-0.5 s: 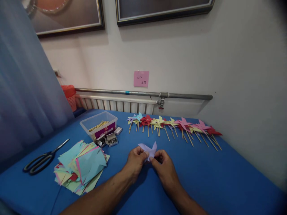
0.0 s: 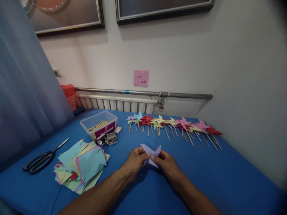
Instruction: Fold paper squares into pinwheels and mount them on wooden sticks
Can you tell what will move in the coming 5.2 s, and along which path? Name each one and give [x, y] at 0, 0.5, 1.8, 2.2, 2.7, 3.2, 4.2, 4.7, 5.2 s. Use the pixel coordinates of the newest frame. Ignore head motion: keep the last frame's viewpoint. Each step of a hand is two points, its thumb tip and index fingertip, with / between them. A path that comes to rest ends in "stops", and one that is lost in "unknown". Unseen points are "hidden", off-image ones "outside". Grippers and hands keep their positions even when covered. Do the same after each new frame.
left hand: [153, 154]/[149, 155] [151, 152]/[147, 154] [131, 139]/[132, 140] [115, 139]/[114, 139] stops

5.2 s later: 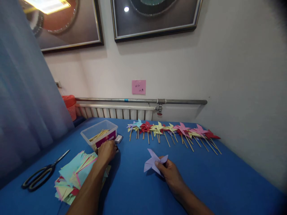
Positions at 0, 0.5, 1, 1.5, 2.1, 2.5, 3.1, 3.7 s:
left hand: [114, 147]/[114, 148] [114, 146]/[115, 148] [127, 146]/[130, 147] [153, 165]/[156, 165] [152, 162]/[154, 164] stops

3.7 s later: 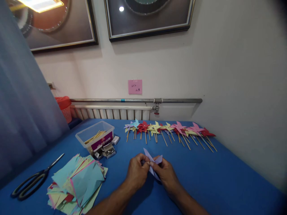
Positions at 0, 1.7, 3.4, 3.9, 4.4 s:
left hand: [148, 163]/[149, 163] [151, 162]/[146, 152] unknown

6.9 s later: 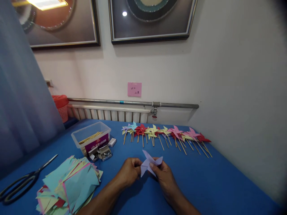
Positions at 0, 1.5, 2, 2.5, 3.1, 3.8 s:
lavender paper pinwheel: [150, 162] [152, 162] [152, 160] [140, 146] [138, 145] [154, 133]
small metal pin: hidden hidden hidden [140, 146] [138, 145] [154, 133]
wooden stick: hidden [142, 172] [140, 178] [140, 166] [141, 165] [157, 147]
left hand: [142, 170]/[143, 170] [141, 173]/[142, 175] [142, 174]/[142, 175] [142, 162]/[139, 163] [143, 160]/[139, 163] [143, 169]/[143, 173]
right hand: [149, 162]/[149, 159] [152, 160]/[153, 158] [154, 157]/[153, 156] [141, 174]/[143, 181] [143, 175]/[143, 181] [158, 153]/[158, 158]

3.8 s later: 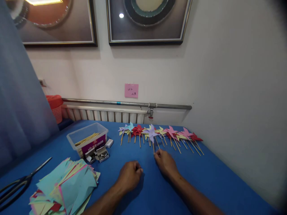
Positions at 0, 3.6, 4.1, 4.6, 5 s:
lavender paper pinwheel: [151, 133] [158, 129] stops
wooden stick: [153, 146] [160, 141] stops
left hand: [141, 169]/[140, 172] [143, 176]/[143, 175] stops

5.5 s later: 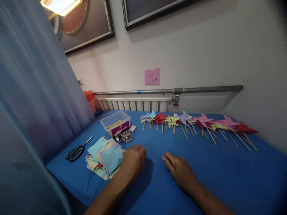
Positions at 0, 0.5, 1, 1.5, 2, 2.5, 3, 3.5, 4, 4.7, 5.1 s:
light blue paper square: [112, 157] [112, 157] [108, 155] [144, 141] [167, 154] [170, 153] [170, 153] [172, 153] [173, 153] [169, 153] [168, 154]
left hand: [143, 154]/[143, 156] [118, 158]/[122, 150] [115, 148]/[118, 148] [142, 131]/[139, 134] [164, 142]/[161, 146] [167, 144]/[162, 146] [166, 145]/[162, 146] [164, 150]/[171, 150] [165, 150]/[173, 150] [169, 151]/[164, 151] [168, 151]/[162, 151]
right hand: [162, 156]/[165, 165] [161, 156]/[166, 166] [162, 156]/[166, 166] [164, 151]/[162, 148] [168, 148]/[166, 147] [172, 146]/[168, 147] [169, 148]/[166, 148] [170, 146]/[169, 150] [171, 146]/[167, 148] [167, 149]/[165, 150] [167, 149]/[166, 149]

